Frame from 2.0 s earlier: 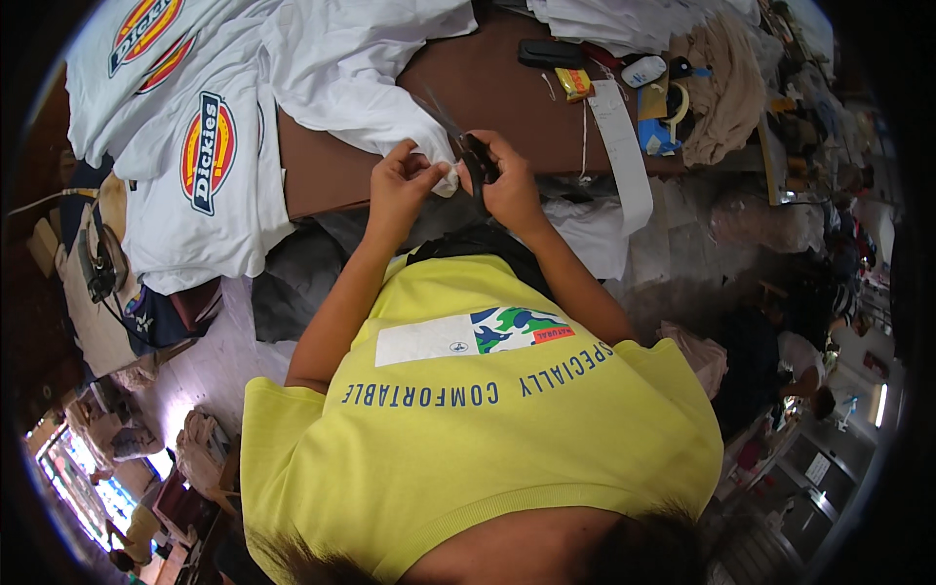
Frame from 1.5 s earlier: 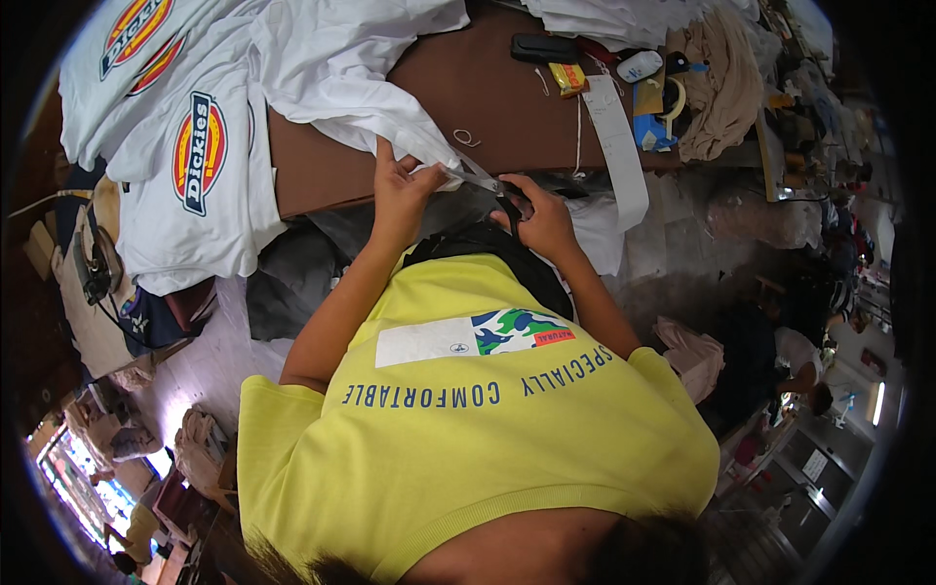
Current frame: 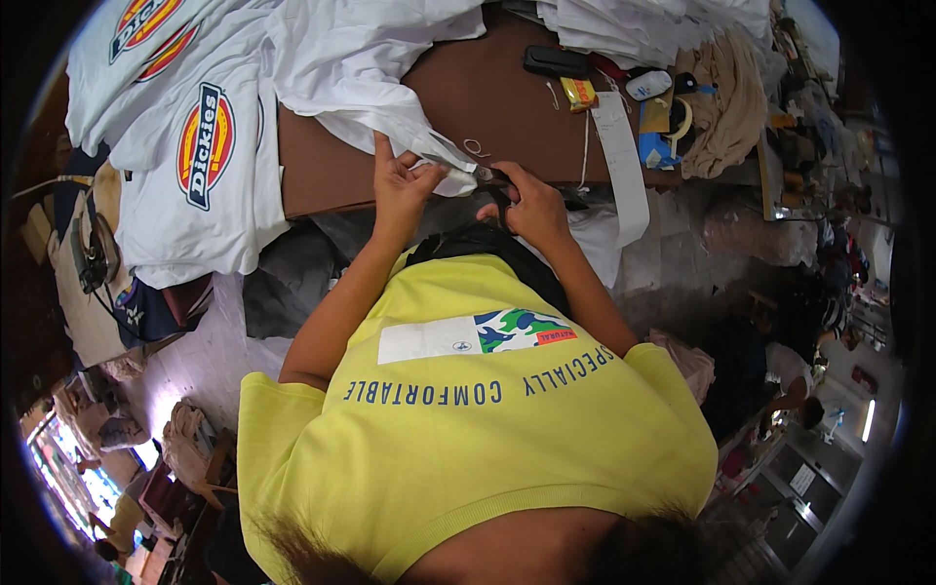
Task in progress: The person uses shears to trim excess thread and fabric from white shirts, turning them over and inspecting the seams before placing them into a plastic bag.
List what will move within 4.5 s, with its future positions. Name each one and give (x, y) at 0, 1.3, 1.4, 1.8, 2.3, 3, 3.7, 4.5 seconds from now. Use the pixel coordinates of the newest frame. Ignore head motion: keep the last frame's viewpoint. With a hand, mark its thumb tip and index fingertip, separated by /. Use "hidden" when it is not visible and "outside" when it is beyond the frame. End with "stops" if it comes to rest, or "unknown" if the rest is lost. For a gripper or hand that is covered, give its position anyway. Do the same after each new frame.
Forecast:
black-handled shears: (484, 174) (477, 170) (481, 174) (469, 164) (465, 158) (465, 150) stops
left hand: (441, 166)/(383, 122) (431, 161)/(369, 116) (432, 160)/(371, 115) (432, 161)/(379, 114) (424, 154)/(369, 109) (421, 144)/(367, 101) (420, 132)/(373, 87) (407, 121)/(355, 73)
right hand: (482, 213)/(500, 169) (477, 213)/(498, 169) (479, 214)/(501, 171) (471, 205)/(492, 158) (473, 195)/(487, 152) (470, 186)/(485, 146) (472, 185)/(492, 147) (460, 183)/(483, 132)

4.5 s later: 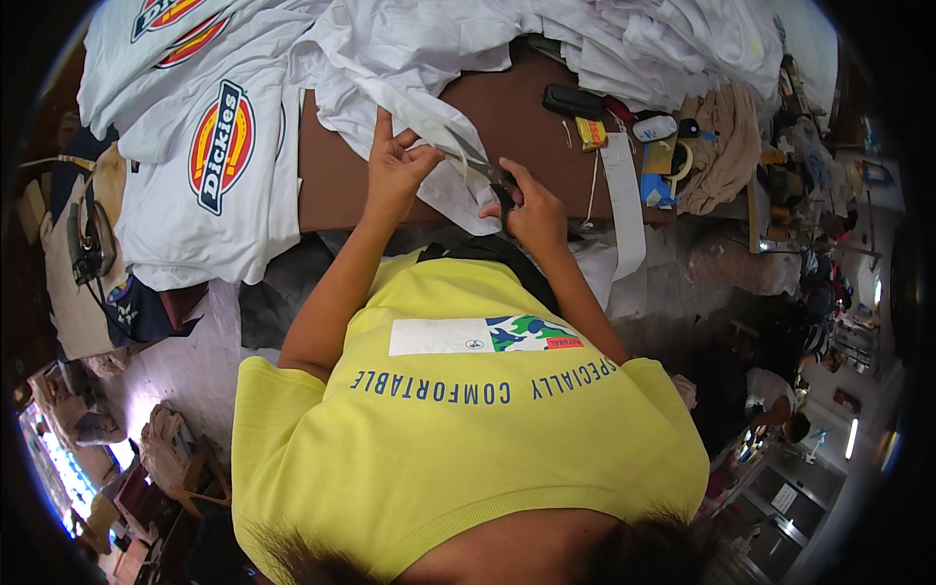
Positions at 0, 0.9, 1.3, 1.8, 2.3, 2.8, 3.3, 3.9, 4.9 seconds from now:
black-handled shears: (491, 177) (492, 168) (485, 156) (483, 151) (502, 165) (507, 171) (518, 170) (510, 162) (497, 147)
white T-shirt: (388, 76) (393, 67) (393, 65) (395, 60) (395, 54) (401, 63) (409, 67) stops
left hand: (439, 150)/(390, 95) (445, 142)/(391, 82) (445, 140)/(390, 78) (444, 132)/(394, 72) (448, 126)/(395, 62) (455, 130)/(451, 117) (471, 137)/(442, 83) (466, 136)/(429, 80) (459, 132)/(419, 75)
right hand: (481, 213)/(506, 167) (480, 207)/(506, 162) (475, 195)/(502, 147) (472, 192)/(501, 143) (496, 192)/(519, 160) (517, 202)/(527, 175) (505, 207)/(533, 167) (501, 200)/(522, 154) (488, 190)/(513, 140)

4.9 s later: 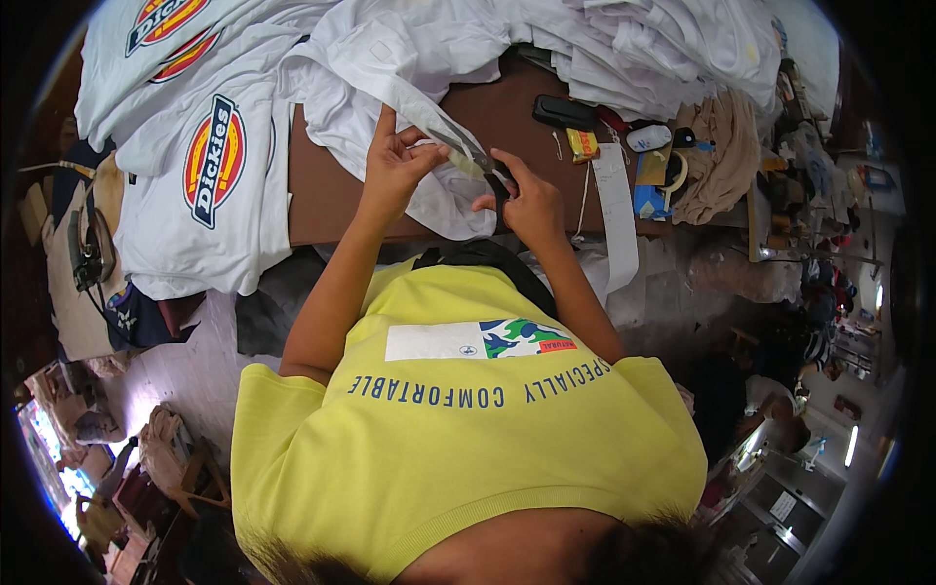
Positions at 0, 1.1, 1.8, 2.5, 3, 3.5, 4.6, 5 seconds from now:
white T-shirt: (388, 86) (382, 83) (386, 81) (389, 81) (389, 74) (388, 71) (393, 66) (394, 65)
left hand: (441, 150)/(403, 91) (432, 141)/(383, 86) (438, 141)/(389, 88) (445, 137)/(421, 97) (449, 142)/(426, 88) (448, 133)/(419, 79) (433, 117)/(398, 66) (435, 122)/(399, 71)
right hand: (473, 206)/(498, 155) (469, 202)/(494, 152) (467, 204)/(496, 155) (472, 209)/(502, 172) (469, 208)/(502, 161) (472, 204)/(504, 165) (467, 195)/(500, 152) (463, 186)/(495, 140)

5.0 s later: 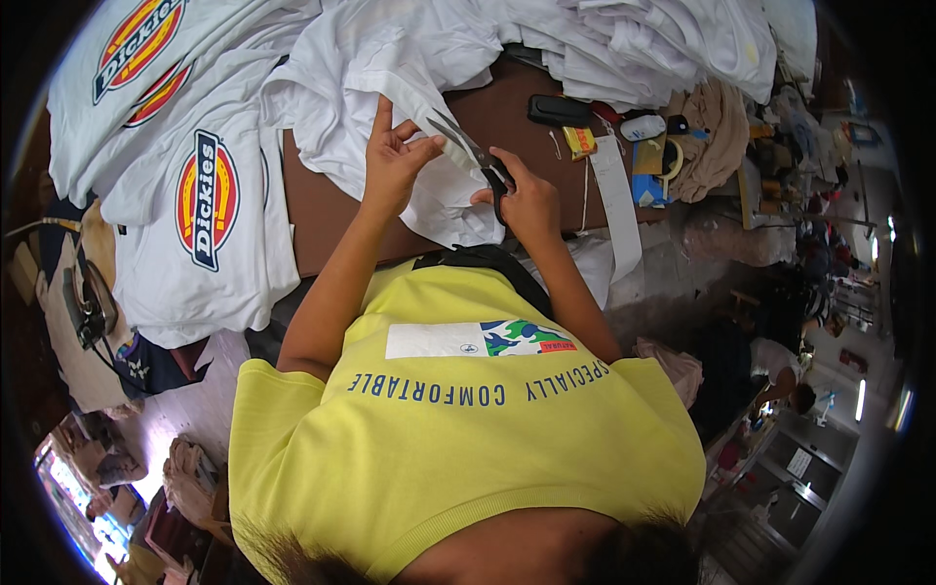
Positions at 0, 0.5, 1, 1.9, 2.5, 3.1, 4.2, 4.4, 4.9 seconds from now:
black-handled shears: (481, 159) (473, 148) (471, 147) (474, 147) (466, 140) (463, 136) (449, 129) (446, 129) (459, 142)
left hand: (436, 141)/(391, 88) (437, 136)/(384, 89) (433, 134)/(381, 87) (421, 119)/(380, 80) (418, 117)/(379, 79) (409, 107)/(393, 78) (401, 113)/(392, 89) stops
right hand: (469, 200)/(497, 150) (465, 189)/(492, 140) (462, 190)/(490, 139) (469, 181)/(491, 149) (454, 179)/(481, 141) (451, 176)/(478, 137) (436, 176)/(469, 122) (433, 176)/(467, 125) (453, 175)/(476, 137)

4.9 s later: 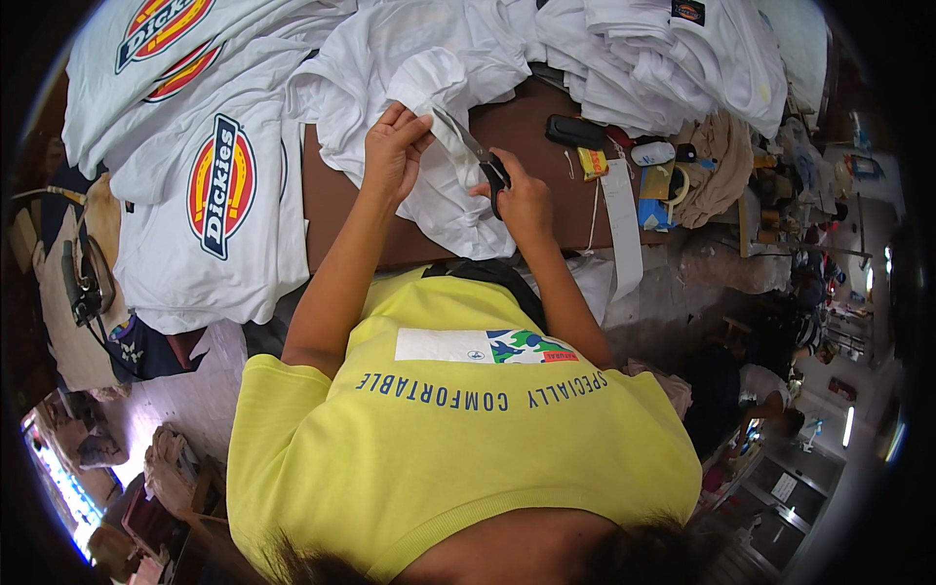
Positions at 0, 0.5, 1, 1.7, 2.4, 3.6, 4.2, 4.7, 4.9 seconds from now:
black-handled shears: (481, 154) (472, 144) (472, 144) (501, 155) (500, 155) (500, 154) (494, 142) (495, 156) (494, 157)
white T-shirt: (408, 88) (407, 90) (408, 93) (422, 102) (429, 105) (430, 92) (428, 95) (427, 101) (426, 103)
left hand: (425, 118)/(418, 102) (433, 121)/(420, 104) (441, 135)/(428, 113) (472, 147)/(463, 112) (476, 153)/(464, 121) (440, 117)/(435, 108) (461, 132)/(456, 121) (465, 142)/(460, 132) (466, 146)/(459, 137)
right hand: (472, 186)/(497, 150) (457, 187)/(488, 142) (455, 187)/(491, 140) (478, 206)/(516, 152) (480, 199)/(508, 161) (492, 193)/(512, 155) (479, 190)/(506, 143) (481, 201)/(504, 163) (479, 206)/(503, 161)

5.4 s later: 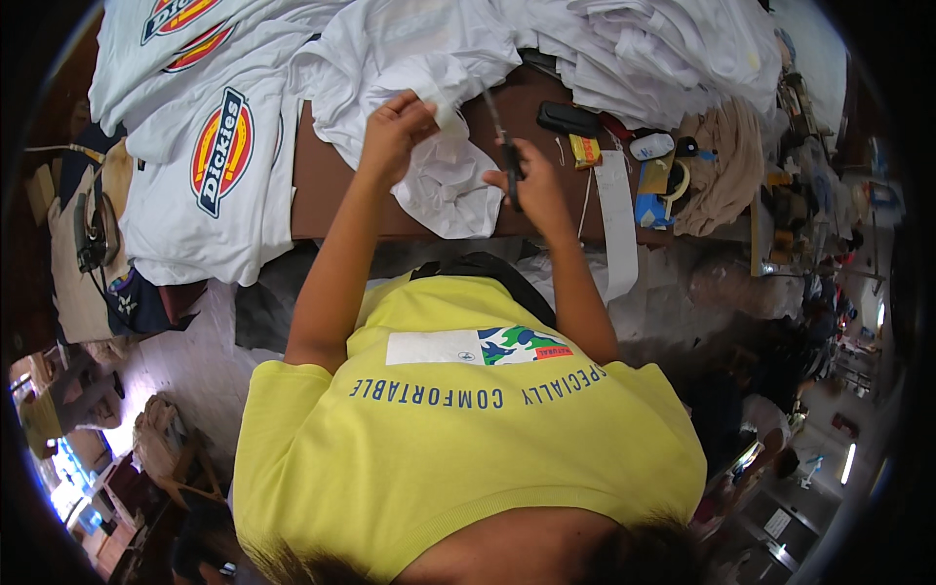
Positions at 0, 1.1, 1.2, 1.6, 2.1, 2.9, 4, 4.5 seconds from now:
black-handled shears: (505, 143) (566, 183) stops
white T-shirt: (405, 80) (409, 111) (409, 123) (395, 117) (387, 101) (359, 117) (377, 129) (378, 133)
narrow white fabric strip: hidden hidden (436, 112) (548, 245) (594, 382) hidden hidden hidden
left hand: (431, 108)/(432, 96) (389, 81)/(400, 85) (413, 91)/(422, 96) (392, 95)/(404, 100) (273, 60)/(287, 54) (225, 86)/(234, 83) (270, 118)/(270, 116) (268, 118)/(268, 114)
right hand: (483, 180)/(505, 150) (480, 135)/(501, 113) (441, 113)/(458, 91) (613, 249)/(619, 242) (667, 410)/(675, 415) (555, 221)/(564, 206) (538, 210)/(541, 196) (536, 223)/(542, 202)

